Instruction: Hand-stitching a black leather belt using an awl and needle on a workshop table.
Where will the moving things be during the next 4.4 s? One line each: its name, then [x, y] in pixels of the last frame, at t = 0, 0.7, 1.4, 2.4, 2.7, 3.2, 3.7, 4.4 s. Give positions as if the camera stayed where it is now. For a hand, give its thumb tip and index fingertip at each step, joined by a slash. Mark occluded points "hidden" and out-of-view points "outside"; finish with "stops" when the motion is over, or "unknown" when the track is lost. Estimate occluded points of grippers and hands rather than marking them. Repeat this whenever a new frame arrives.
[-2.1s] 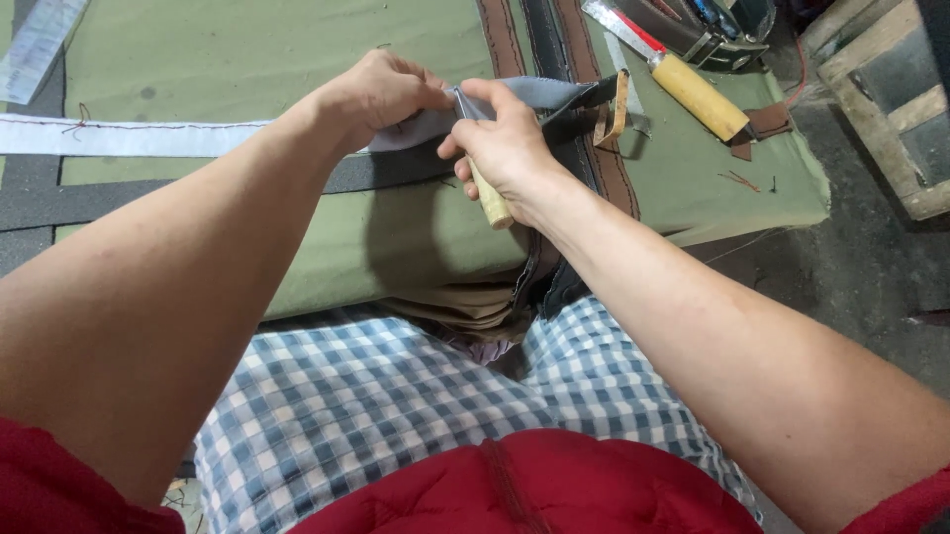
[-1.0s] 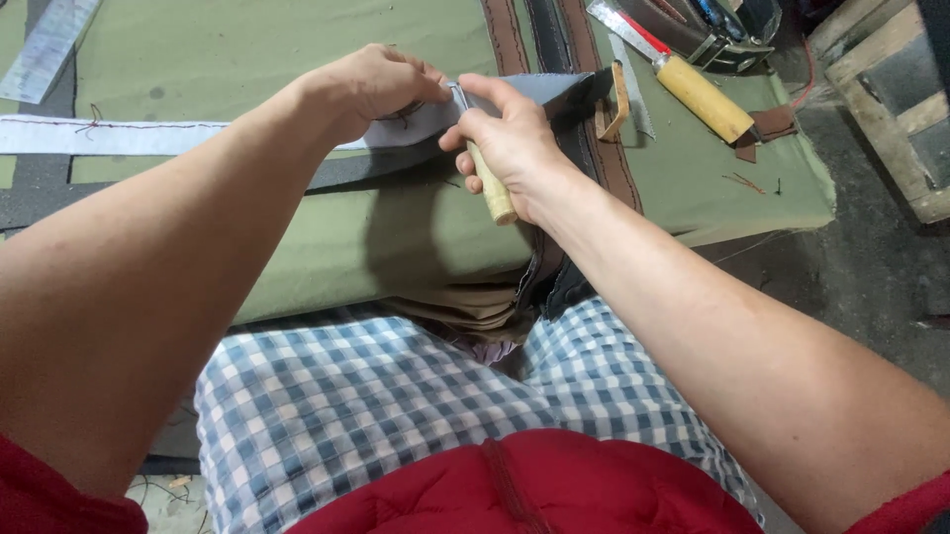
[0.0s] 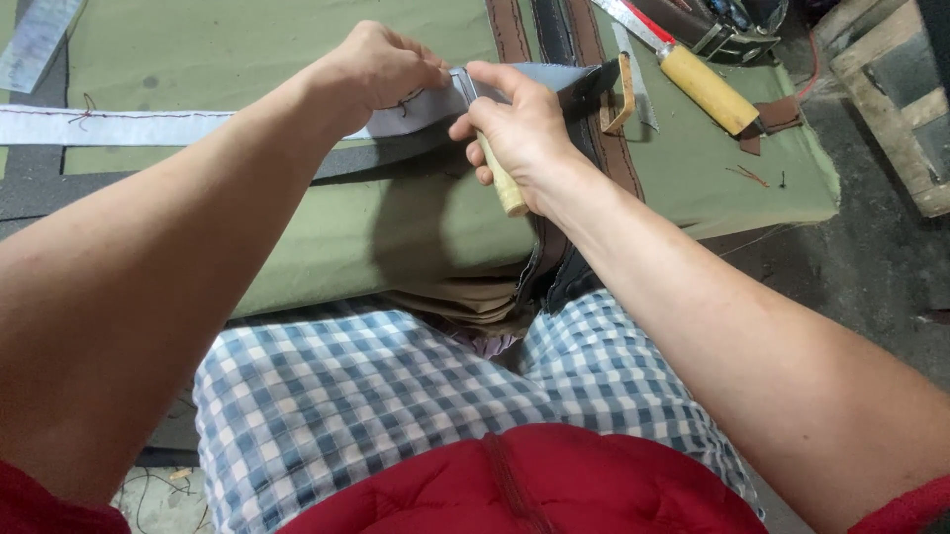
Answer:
awl with pale wooden handle: [497, 169] [495, 166] [511, 173] [503, 172] [556, 134] [718, 92] [638, 67] [638, 67]
left hand: [449, 79]/[449, 76] [443, 80]/[450, 81] [465, 80]/[455, 86] [459, 74]/[456, 84] [456, 77]/[452, 88] [467, 87]/[453, 98] [453, 87]/[458, 90] [448, 79]/[453, 81]
right hand: [478, 119]/[471, 66] [469, 119]/[470, 66] [491, 118]/[484, 63] [477, 121]/[493, 57] [496, 89]/[487, 96] [671, 56]/[671, 65] [604, 48]/[611, 65] [490, 85]/[487, 65]

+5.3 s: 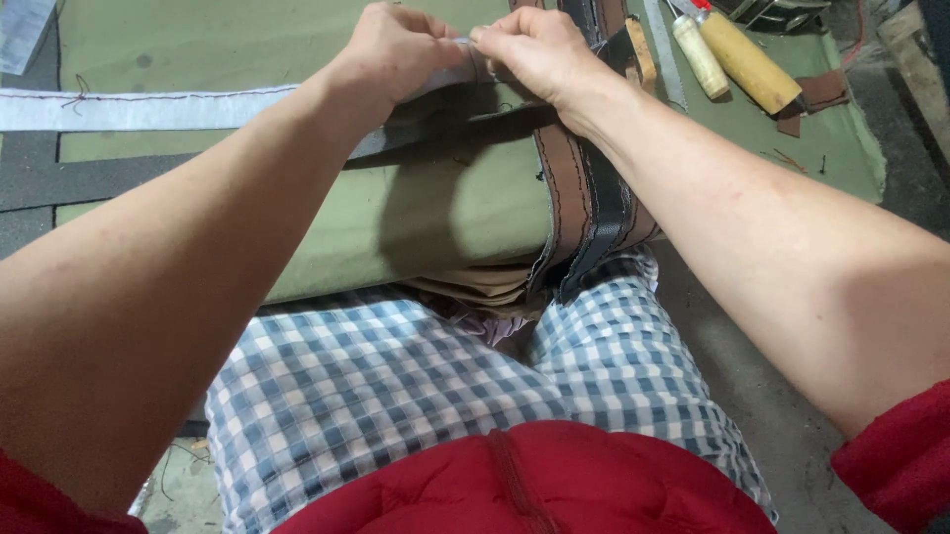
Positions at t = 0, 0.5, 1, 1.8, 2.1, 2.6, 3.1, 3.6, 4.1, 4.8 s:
left hand: [472, 51]/[460, 53] [459, 58]/[451, 56] stops
right hand: [475, 35]/[486, 54] [497, 55]/[500, 58] [493, 56]/[470, 41] [495, 25]/[492, 32] [453, 50]/[483, 55] [471, 4]/[484, 31] outside/[482, 53] [480, 40]/[495, 41] [473, 43]/[494, 48] [474, 41]/[489, 57]

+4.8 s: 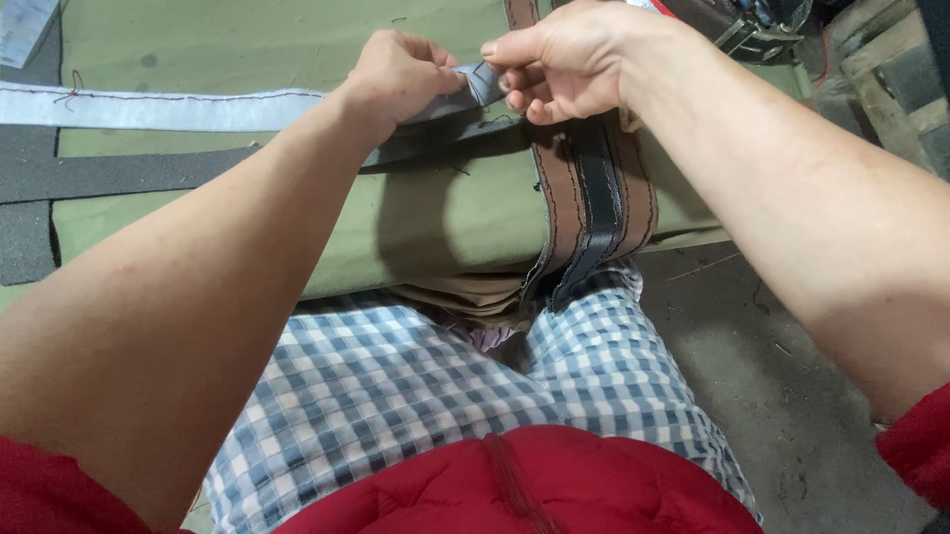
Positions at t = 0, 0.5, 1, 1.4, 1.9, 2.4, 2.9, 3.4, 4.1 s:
left hand: [461, 79]/[453, 79] [460, 81]/[456, 81] [460, 78]/[454, 80] [456, 79]/[455, 79] [464, 74]/[444, 80] [461, 85]/[450, 81] [443, 82]/[453, 71] [494, 71]/[484, 62] [484, 50]/[469, 72]
right hand: [482, 57]/[495, 72] [468, 85]/[494, 57] [481, 70]/[491, 52] [509, 67]/[513, 67] [541, 89]/[519, 113] [477, 84]/[483, 86] [491, 80]/[491, 83] [488, 63]/[493, 77] [598, 16]/[591, 33]

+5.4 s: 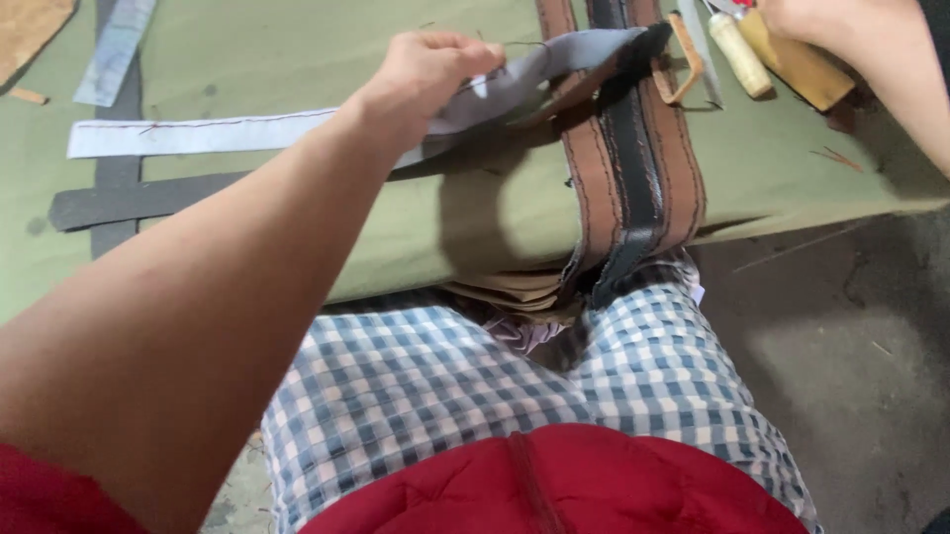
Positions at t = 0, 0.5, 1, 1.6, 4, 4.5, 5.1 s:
leather belt with pale blue lining and buckle: [478, 101] [477, 105] [483, 103] [465, 95] [446, 116] [461, 131] [455, 140]
red thread snips: [741, 4] outside outside outside hidden hidden [791, 152]
left hand: [503, 51]/[495, 69] [495, 56]/[482, 76] [499, 52]/[481, 75] [492, 30]/[487, 38] unknown

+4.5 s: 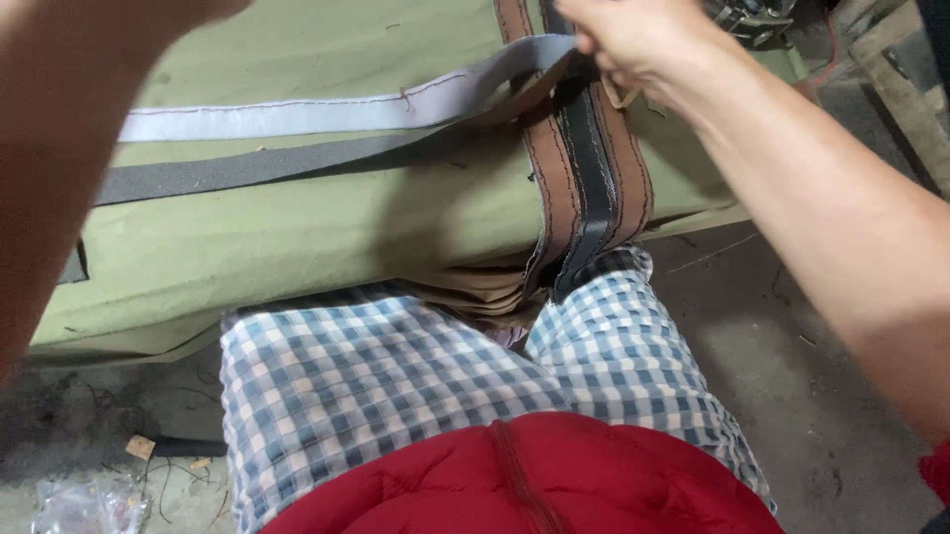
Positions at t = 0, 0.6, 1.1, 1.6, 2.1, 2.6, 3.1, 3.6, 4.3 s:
leather belt with pale blue lining and buckle: [438, 98] [432, 106] [432, 106] [456, 94] [450, 111] [466, 109] [466, 97] [462, 85] [436, 93]
red thread snips: hidden [740, 123] [699, 81] [687, 69] stops
right hand: outside/[573, 30] [717, 110]/[722, 115] [691, 58]/[702, 40] [498, 49]/[467, 40] [468, 89]/[461, 72] [479, 76]/[473, 65] [455, 61]/[464, 69] [462, 58]/[463, 56] [446, 50]/[455, 60]

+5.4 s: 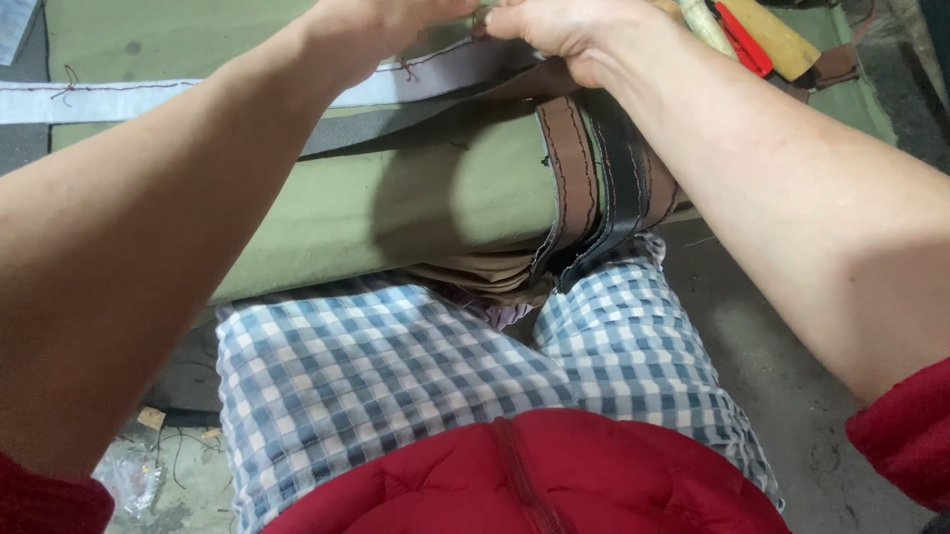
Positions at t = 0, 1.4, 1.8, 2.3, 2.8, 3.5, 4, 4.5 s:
leather belt with pale blue lining and buckle: [445, 70] [456, 77] [462, 73] [469, 72] [473, 71] [469, 64] [481, 64] [460, 75]
left hand: [449, 14]/[448, 25] [467, 42]/[466, 45] [460, 41]/[457, 47] [472, 34]/[462, 31] [472, 28]/[471, 30] [469, 30]/[458, 34] [466, 56]/[462, 59] [429, 32]/[427, 40]
right hand: [481, 28]/[479, 28] [474, 39]/[477, 34] [478, 34]/[478, 31] [485, 51]/[483, 32] [481, 49]/[487, 30] [477, 35]/[482, 31] stops

